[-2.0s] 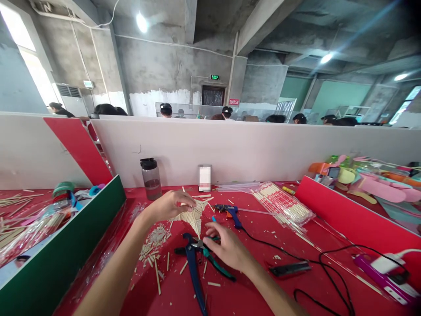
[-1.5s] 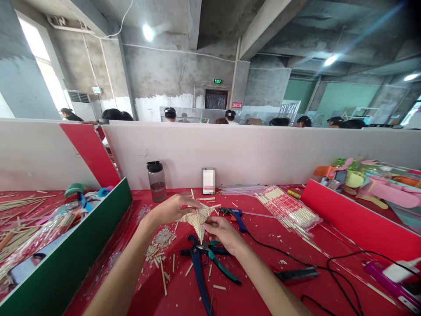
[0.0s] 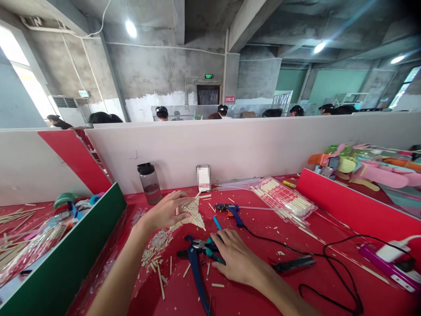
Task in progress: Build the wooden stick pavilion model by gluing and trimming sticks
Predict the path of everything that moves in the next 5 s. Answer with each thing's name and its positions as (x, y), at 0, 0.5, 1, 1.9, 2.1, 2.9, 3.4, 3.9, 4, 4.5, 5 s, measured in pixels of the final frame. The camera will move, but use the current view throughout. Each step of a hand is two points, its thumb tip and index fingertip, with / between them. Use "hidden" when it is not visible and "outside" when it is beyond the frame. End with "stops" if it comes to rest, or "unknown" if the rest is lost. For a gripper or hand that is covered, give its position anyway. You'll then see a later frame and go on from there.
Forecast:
wooden stick pavilion model: (189, 214) (196, 213) (195, 213) (188, 210) (187, 211) (182, 210) stops
green-handled cutting pliers: (210, 248) (237, 229) (230, 216) (223, 222) (220, 223) (222, 227) (204, 223) (227, 206) (230, 202) (228, 210) (218, 226)
left hand: (189, 214)/(195, 200) (198, 217)/(192, 208) (194, 217)/(193, 205) (187, 215)/(185, 197) (186, 215)/(183, 198) (181, 214)/(178, 198) stops
right hand: (212, 266)/(209, 238) (238, 232)/(231, 234) (225, 211)/(222, 222) (223, 226)/(216, 234) (219, 230)/(214, 232) (222, 227)/(215, 237) (216, 233)/(209, 220) (224, 217)/(225, 204) (229, 214)/(234, 198) (246, 216)/(232, 203) (233, 217)/(218, 220)

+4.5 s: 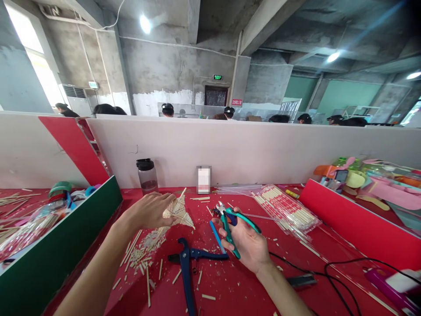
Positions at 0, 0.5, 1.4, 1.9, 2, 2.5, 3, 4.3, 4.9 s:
green-handled cutting pliers: (228, 219) (215, 238) (209, 244) (204, 244) stops
right hand: (246, 225)/(232, 209) (231, 225)/(215, 225) (221, 254)/(205, 234) (204, 258)/(199, 237) (204, 258)/(199, 237) (205, 260)/(199, 234) (205, 260)/(200, 233) (200, 259)/(198, 237) (201, 258)/(199, 237)

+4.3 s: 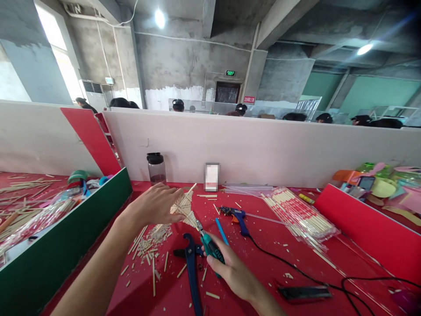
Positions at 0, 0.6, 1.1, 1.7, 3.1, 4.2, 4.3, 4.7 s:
right hand: (206, 256)/(204, 233) (207, 255)/(205, 234) (206, 257)/(205, 235) (207, 250)/(201, 232) (207, 245)/(199, 255) (212, 240)/(202, 240) (212, 241)/(201, 241) (211, 244)/(201, 237)

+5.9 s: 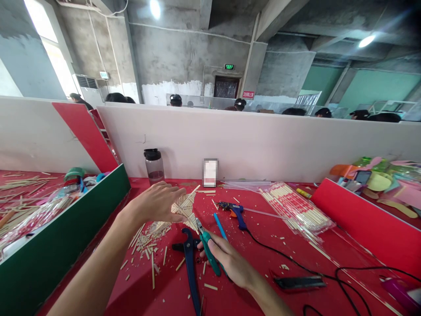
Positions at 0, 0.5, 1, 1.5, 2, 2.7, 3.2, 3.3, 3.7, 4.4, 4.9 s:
left hand: (188, 221)/(187, 194) (186, 219)/(185, 193) (186, 220)/(185, 194) (186, 220)/(185, 194) (187, 224)/(186, 198) (187, 227)/(186, 204) stops
right hand: (209, 239)/(198, 233) (208, 236)/(199, 246) (206, 237)/(200, 250) (209, 232)/(198, 241) (209, 236)/(198, 227) (208, 237)/(197, 230) (209, 237)/(199, 228) (209, 237)/(199, 229) (207, 236)/(198, 225) stops

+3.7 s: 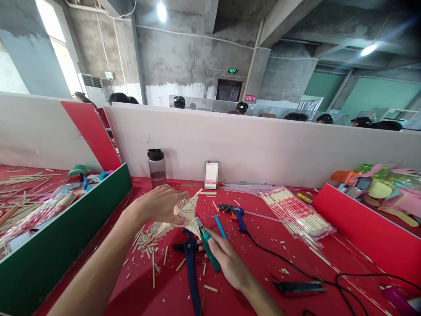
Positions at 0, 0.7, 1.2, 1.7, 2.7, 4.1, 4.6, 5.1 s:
right hand: (209, 237)/(200, 226) (207, 238)/(199, 228) (206, 239)/(197, 227) (205, 235)/(196, 239) (205, 239)/(195, 238) (206, 240)/(198, 230) (204, 240)/(195, 249) (204, 241)/(195, 246)

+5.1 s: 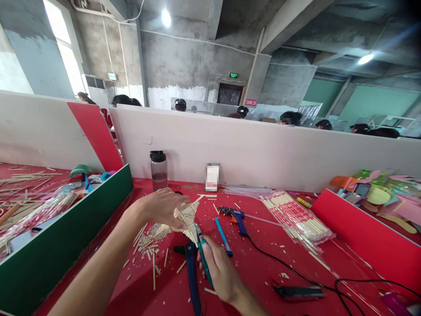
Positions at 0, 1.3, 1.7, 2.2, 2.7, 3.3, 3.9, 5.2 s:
wooden stick pavilion model: (186, 219) (187, 209) (185, 207) stops
green-handled cutting pliers: (203, 248) (208, 228) (204, 226) (203, 224) (216, 223) (203, 221) (200, 220) (202, 226)
left hand: (187, 229)/(188, 207) (190, 221)/(193, 191) (188, 219)/(190, 191) (188, 216)/(188, 191) (185, 213)/(186, 190) stops
right hand: (205, 243)/(196, 247) (206, 228)/(205, 238) (206, 218)/(206, 237) (205, 216)/(208, 236) (214, 208)/(211, 224) (206, 218)/(205, 233) (201, 219)/(201, 230) (202, 217)/(199, 233)

